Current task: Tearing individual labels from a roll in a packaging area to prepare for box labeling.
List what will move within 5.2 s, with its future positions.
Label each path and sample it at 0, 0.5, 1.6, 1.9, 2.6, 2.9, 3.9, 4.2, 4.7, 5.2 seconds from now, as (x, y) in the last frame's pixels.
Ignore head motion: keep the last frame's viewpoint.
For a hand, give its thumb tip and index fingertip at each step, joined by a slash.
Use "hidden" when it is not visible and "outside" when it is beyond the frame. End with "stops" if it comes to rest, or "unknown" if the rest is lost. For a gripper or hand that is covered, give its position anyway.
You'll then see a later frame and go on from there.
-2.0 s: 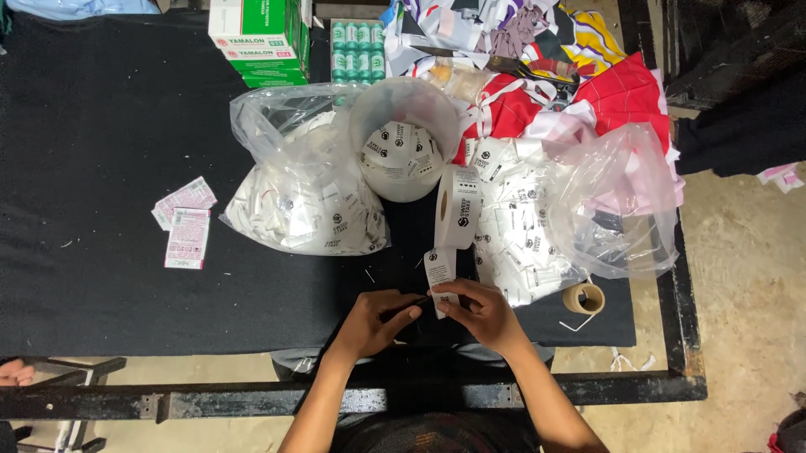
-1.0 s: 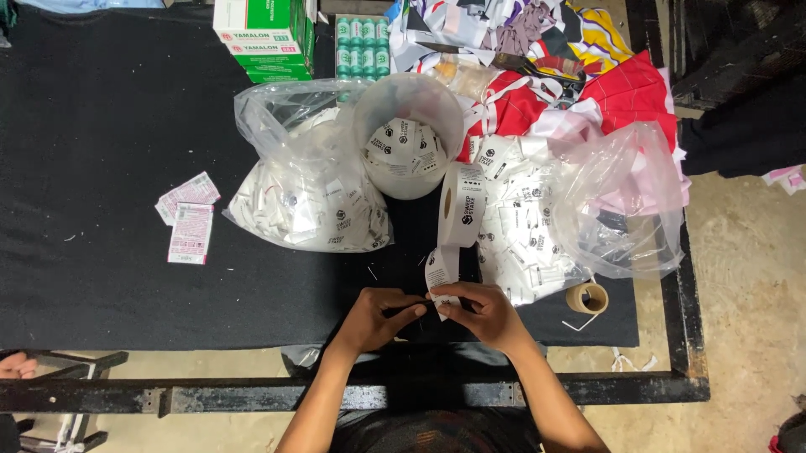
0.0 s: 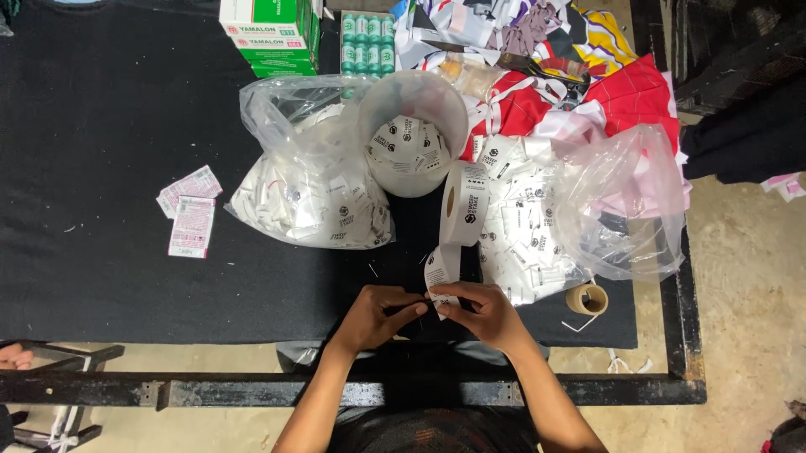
small red and green thread snips: (407, 305) (407, 303) (408, 303) (409, 303) (408, 305) (415, 296) (438, 299) (444, 308) (478, 289) (468, 297)
left hand: (424, 304)/(433, 296) (425, 305)/(433, 297) (425, 304)/(434, 296) (426, 305)/(435, 295) (425, 302)/(434, 297) (413, 284)/(418, 318) (437, 293)/(457, 274) (436, 314)/(457, 307) (443, 301)/(442, 288) (441, 301)/(444, 279)
right hand: (437, 302)/(427, 287) (436, 307)/(427, 290) (437, 309)/(428, 290) (435, 310)/(426, 290) (435, 309)/(426, 288) (443, 303)/(432, 282) (438, 317)/(438, 295) (428, 330)/(436, 332) (482, 298)/(460, 293) (462, 299)/(454, 303)

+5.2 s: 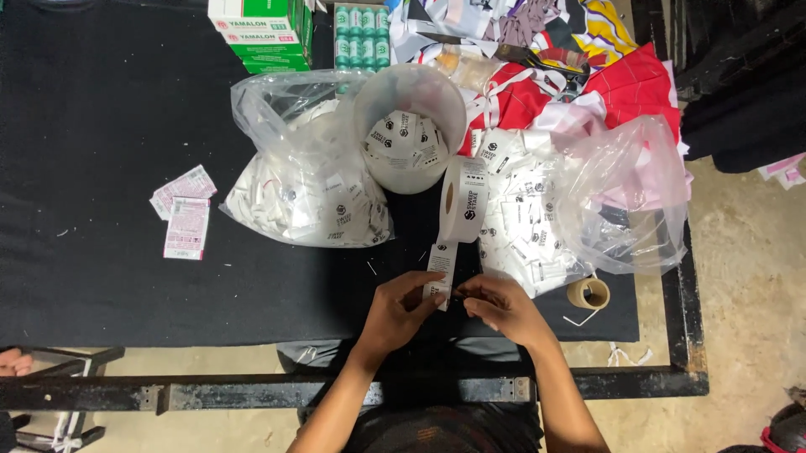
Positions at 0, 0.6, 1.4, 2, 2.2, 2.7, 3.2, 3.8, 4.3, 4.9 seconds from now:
left hand: (441, 299)/(444, 277) (444, 302)/(448, 284) (446, 303)/(452, 288) (445, 305)/(448, 291) (447, 307)/(453, 294) (447, 304)/(447, 276) (448, 307)/(452, 283) stops

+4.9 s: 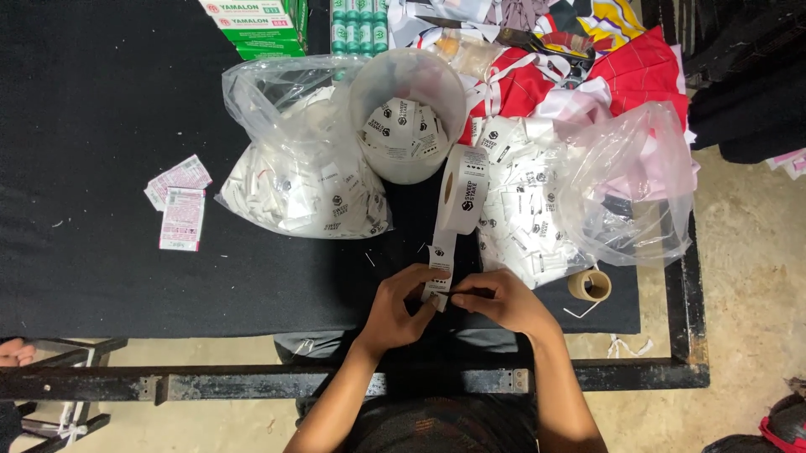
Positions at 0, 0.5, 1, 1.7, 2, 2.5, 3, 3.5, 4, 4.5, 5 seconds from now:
small red and green thread snips: (467, 293) (469, 292) (468, 292) (474, 287) (467, 279) (474, 288) (484, 300) (500, 318) stops
white printed label piece: (438, 272) (439, 271) (438, 270) (422, 260) (421, 258) (432, 273) (448, 275) (465, 244) (416, 77) (386, 129) hidden
left hand: (437, 297)/(449, 276) (438, 296)/(451, 277) (436, 296)/(449, 274) (423, 277)/(433, 263) (421, 273)/(425, 257) (433, 289)/(416, 240) (439, 293)/(426, 244) (435, 290)/(442, 263) (434, 285)/(444, 271) stops
right hand: (453, 296)/(450, 305) (453, 295)/(450, 304) (453, 296)/(451, 304) (468, 294)/(464, 266) (478, 282)/(470, 263) (445, 278)/(439, 253) (453, 282)/(451, 272) (466, 251)/(469, 229) (423, 109)/(416, 73) (391, 138)/(373, 125) (397, 138)/(384, 143)

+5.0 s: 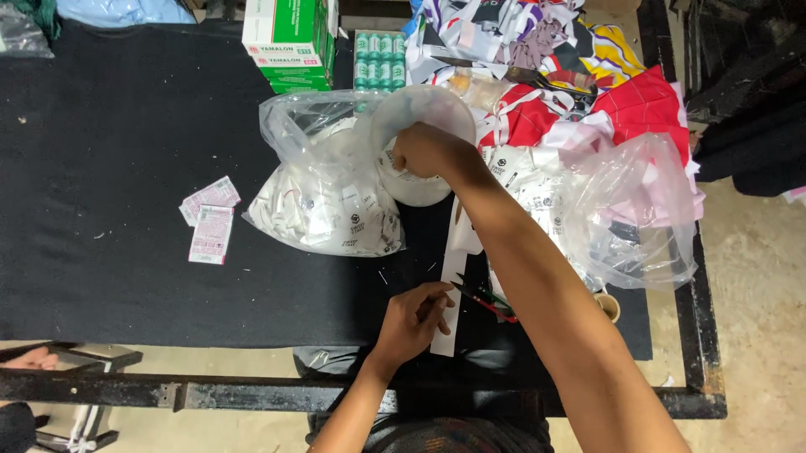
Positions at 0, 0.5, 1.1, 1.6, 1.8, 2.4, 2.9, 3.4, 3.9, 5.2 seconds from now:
roll of white printed labels: (466, 228) (466, 228) (466, 228) (466, 228) (476, 222) (469, 221) (473, 209) (474, 185) stops
left hand: (440, 300)/(452, 287) (428, 291)/(439, 282) (425, 289)/(432, 283) (422, 296)/(433, 293) (437, 314)/(454, 307) (458, 319)/(461, 295) (451, 317)/(449, 326) (442, 325)/(446, 329) (447, 313)/(443, 323) (450, 306)/(441, 319)
right hand: (409, 163)/(397, 167) (430, 216)/(425, 232) (485, 315)/(481, 299) (444, 351)/(442, 349) (439, 356)/(437, 356) (443, 390)/(436, 395) (469, 301)/(457, 295) (480, 244)/(474, 239) (485, 244)/(481, 238) (470, 256)/(466, 245)

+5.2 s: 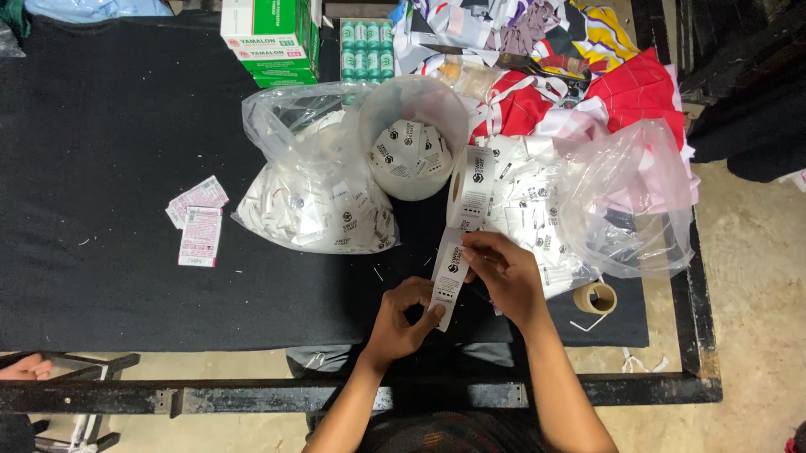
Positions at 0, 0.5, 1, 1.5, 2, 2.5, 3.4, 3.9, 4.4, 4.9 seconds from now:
small red and green thread snips: hidden hidden hidden (494, 290) (500, 297) (470, 293) (468, 301) stops
left hand: (447, 304)/(439, 317) (451, 308)/(438, 325) (444, 302)/(428, 278) (438, 299)/(440, 297) (436, 296)/(439, 303) (437, 291)/(444, 298) (442, 298)/(445, 313) stops
right hand: (466, 252)/(463, 241) (464, 259)/(468, 241) (447, 284)/(445, 261) (480, 288)/(483, 273) (496, 292)/(493, 280) (463, 298)/(456, 285) (456, 302)/(452, 303) (453, 300)/(446, 303) stops

